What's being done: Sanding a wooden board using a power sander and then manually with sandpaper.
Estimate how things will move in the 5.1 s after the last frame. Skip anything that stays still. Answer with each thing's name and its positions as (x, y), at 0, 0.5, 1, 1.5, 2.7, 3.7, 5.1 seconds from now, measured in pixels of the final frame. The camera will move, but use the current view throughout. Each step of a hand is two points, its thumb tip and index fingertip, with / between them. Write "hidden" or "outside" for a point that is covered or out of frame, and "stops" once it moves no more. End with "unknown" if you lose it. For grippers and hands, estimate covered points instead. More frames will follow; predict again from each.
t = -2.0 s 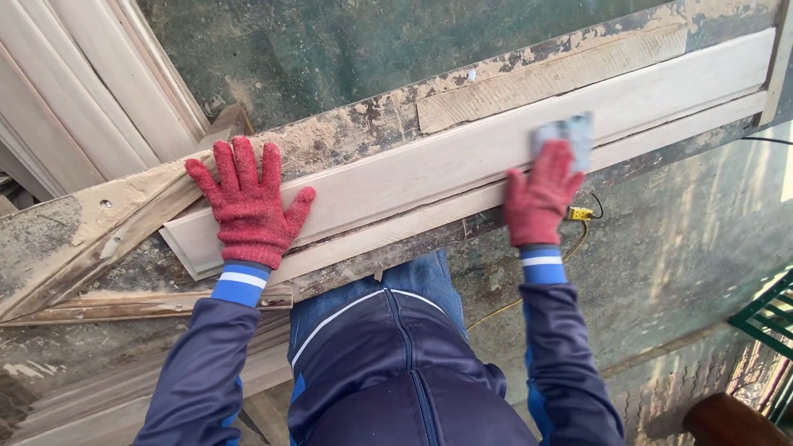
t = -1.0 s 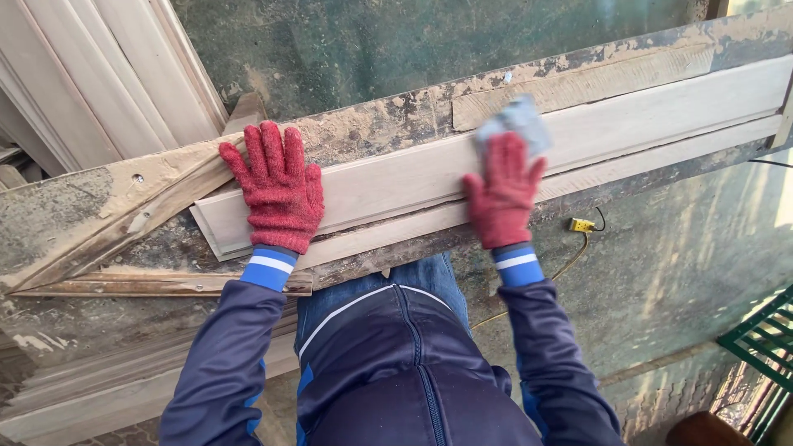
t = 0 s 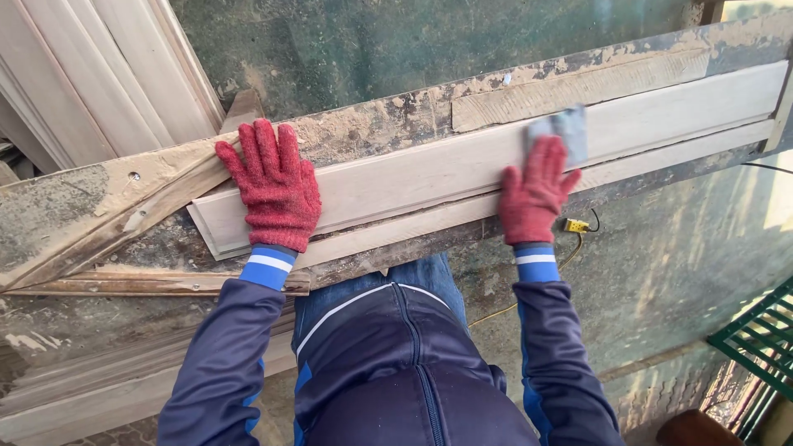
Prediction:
blue-grey sandpaper piece: (556, 136) (543, 149) (407, 166) (367, 171) (529, 141) (404, 160) (442, 163)
left hand: (304, 161)/(288, 124) (307, 161)/(286, 124) (308, 161)/(286, 125) (305, 159)/(284, 124) (309, 161)/(287, 125) (311, 161)/(288, 125) (235, 226)/(177, 226)
right hand: (489, 168)/(521, 135) (489, 184)/(523, 152) (382, 220)/(398, 175) (358, 222)/(364, 181) (469, 186)/(496, 152) (374, 218)/(390, 168) (439, 228)/(428, 181)

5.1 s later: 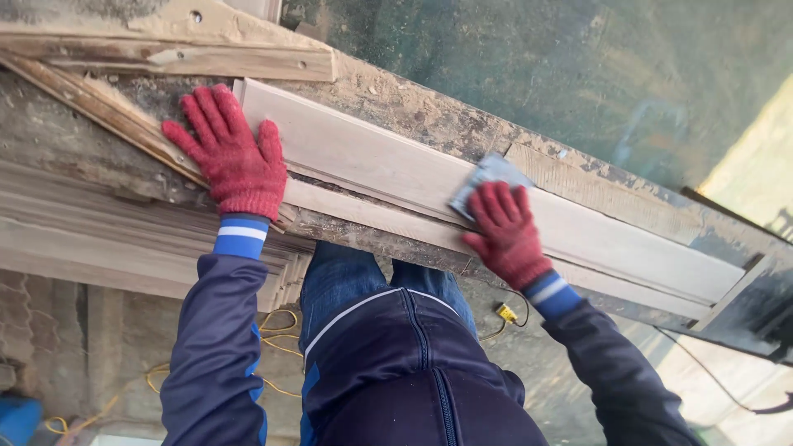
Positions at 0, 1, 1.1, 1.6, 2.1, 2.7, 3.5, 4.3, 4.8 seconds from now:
long pale wooden board: (508, 211) (508, 211) (508, 211) (508, 211) (508, 211) (515, 209) (606, 320) (550, 317) (555, 309)
blue-grey sandpaper piece: (491, 187) (449, 160) (510, 189) (480, 180) (378, 140) (569, 250) (492, 237) (379, 277) (417, 283)
left hand: (273, 125)/(218, 88) (277, 120)/(225, 88) (277, 119)/(222, 84) (277, 121)/(223, 88) (276, 122)/(222, 87) (258, 89)/(239, 98) (82, 103)/(246, 78) (64, 119)/(174, 80) (83, 129)/(191, 81)
right hand: (455, 240)/(467, 195) (432, 220)/(433, 170) (484, 239)/(488, 196) (453, 236)/(461, 187) (347, 202)/(362, 150) (544, 241)/(564, 236) (395, 281)/(465, 219) (300, 358)/(316, 276) (352, 356)/(357, 289)

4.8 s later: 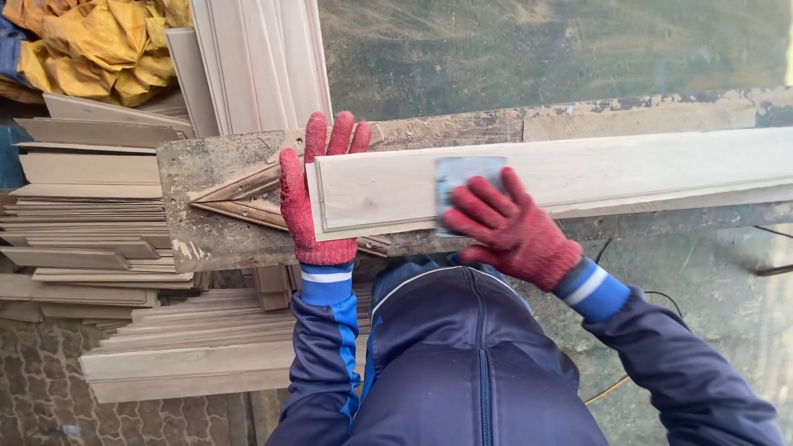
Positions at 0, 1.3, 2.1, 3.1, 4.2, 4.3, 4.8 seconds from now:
long pale wooden board: (582, 175) (651, 157) (649, 155) (517, 158) (660, 146) (680, 156) outside
blue-grey sandpaper piece: (470, 192) (602, 155) (561, 174) (543, 182) (528, 159) (635, 161) (761, 144)
left hand: (282, 156)/(318, 119) (299, 162)/(325, 128) (301, 165)/(322, 128) (277, 169)/(316, 132) (278, 166)/(335, 128) (281, 165)/(339, 122) (511, 233)/(386, 64)
right hand: (451, 265)/(434, 213) (567, 175)/(568, 149) (561, 176)/(559, 181) (543, 181)/(545, 150) (495, 194)/(515, 146) (600, 174)/(625, 134) (756, 146)/(775, 111)

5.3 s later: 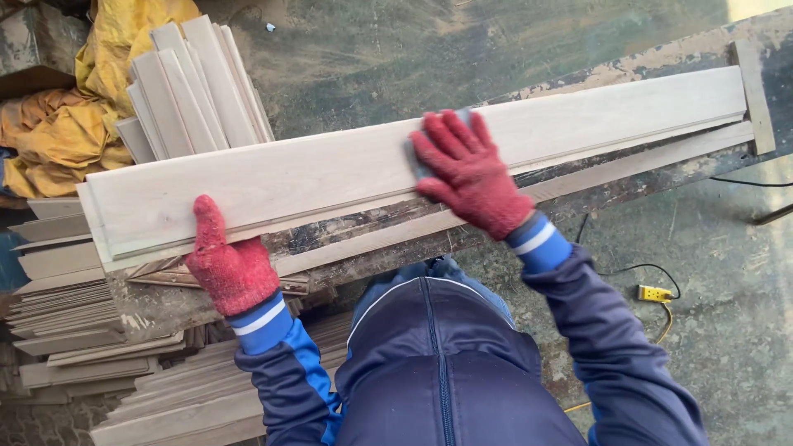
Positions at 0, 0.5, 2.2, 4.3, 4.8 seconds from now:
long pale wooden board: (446, 151) (444, 156) (436, 188) hidden hidden
blue-grey sandpaper piece: (437, 146) (471, 130) (644, 134) (689, 79) (742, 53)
left hand: (203, 204)/(189, 200) (195, 234)/(184, 203) (232, 370)/(261, 239) unknown
right hand: (409, 190)/(408, 136) (442, 166)/(445, 118) (643, 114)/(639, 134) (658, 88)/(673, 62) (727, 62)/(742, 40)

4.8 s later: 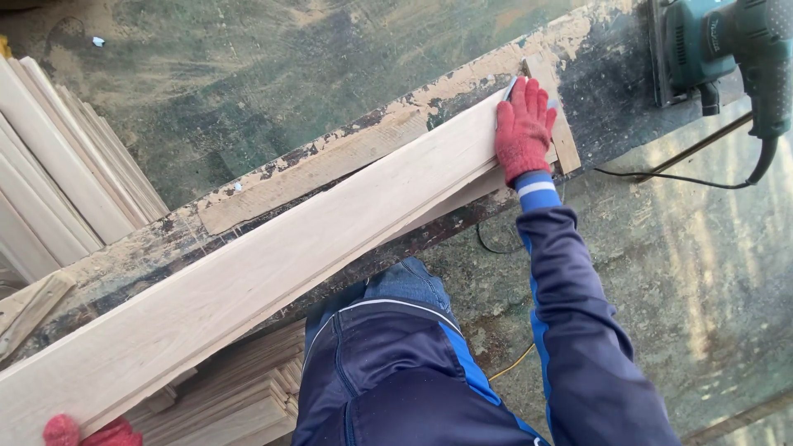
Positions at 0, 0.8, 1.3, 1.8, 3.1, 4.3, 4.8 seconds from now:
long pale wooden board: hidden (251, 289) (232, 292) (293, 277) (198, 319) (203, 322) (206, 317)
blue-grey sandpaper piece: (515, 94) (278, 252) (336, 213) (317, 232) (195, 290) (181, 304) (163, 315)
right hand: (501, 106)/(516, 78) (276, 298)/(253, 254) (315, 241)/(310, 197) (305, 261)/(299, 227) (206, 344)/(174, 318) (189, 362)/(158, 338) (161, 367)/(133, 343)

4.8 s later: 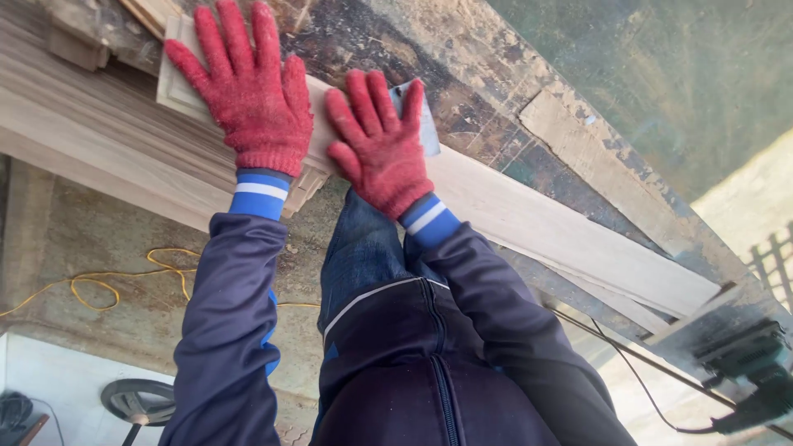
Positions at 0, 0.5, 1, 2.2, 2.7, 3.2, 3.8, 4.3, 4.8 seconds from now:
long pale wooden board: (465, 196) (465, 198) (449, 187) (439, 181) (443, 196) (447, 197) (448, 206) (490, 208) (493, 207)
blue-grey sandpaper piece: (410, 120) (515, 195) (409, 162) (431, 153) (461, 181) (420, 160) (402, 159) (429, 171) (409, 148)
left hand: (302, 60)/(264, 6) (301, 60)/(263, 10) (301, 63)/(262, 8) (302, 60)/(260, 6) (300, 59)/(260, 3) (249, 64)/(208, 5) (247, 77)/(209, 16) (255, 80)/(216, 12) (252, 79)/(214, 13)
right hand: (333, 152)/(340, 95) (475, 221)/(525, 171) (393, 198)/(396, 157) (423, 181)/(407, 145) (452, 205)/(438, 169) (410, 182)/(395, 148) (388, 177)/(382, 157) (419, 190)/(419, 167) (390, 169)/(398, 148)

